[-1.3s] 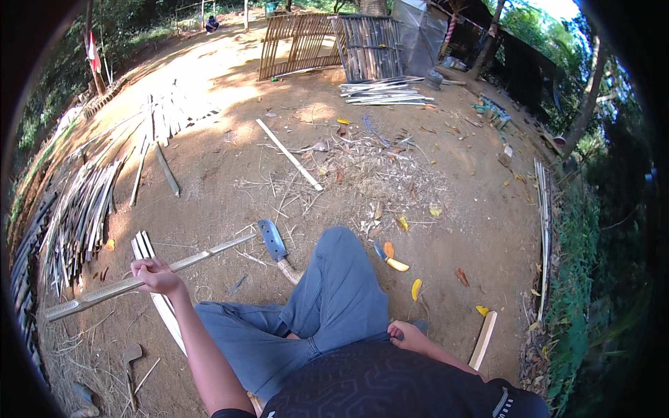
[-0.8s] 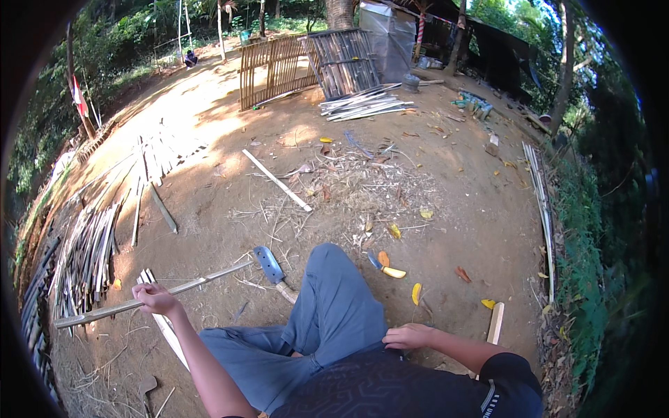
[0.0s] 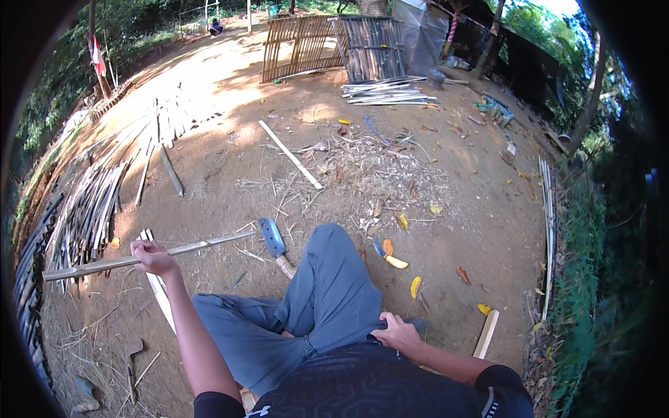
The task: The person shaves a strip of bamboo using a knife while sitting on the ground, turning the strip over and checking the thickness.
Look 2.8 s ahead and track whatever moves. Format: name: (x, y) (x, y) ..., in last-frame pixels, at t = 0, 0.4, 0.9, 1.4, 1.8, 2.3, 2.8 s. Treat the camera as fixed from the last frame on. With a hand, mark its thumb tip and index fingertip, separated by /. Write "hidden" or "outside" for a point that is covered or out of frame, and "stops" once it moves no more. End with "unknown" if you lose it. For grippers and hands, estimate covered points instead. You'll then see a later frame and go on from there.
long bamboo strip: (155, 256) (156, 255) (157, 256) (154, 257) (140, 261) (138, 255) (144, 244)
left hand: (142, 245)/(147, 248) (139, 244)/(145, 246) (131, 248)/(137, 251) (125, 250)/(132, 253) (126, 250)/(134, 252) (126, 245)/(133, 247) (127, 233)/(132, 241)
right hand: (381, 339)/(373, 335) (380, 337)/(376, 332) (376, 334)/(378, 333) (393, 346)/(389, 342) (388, 336)/(386, 332) (400, 345)/(396, 341) (429, 342)/(425, 335)

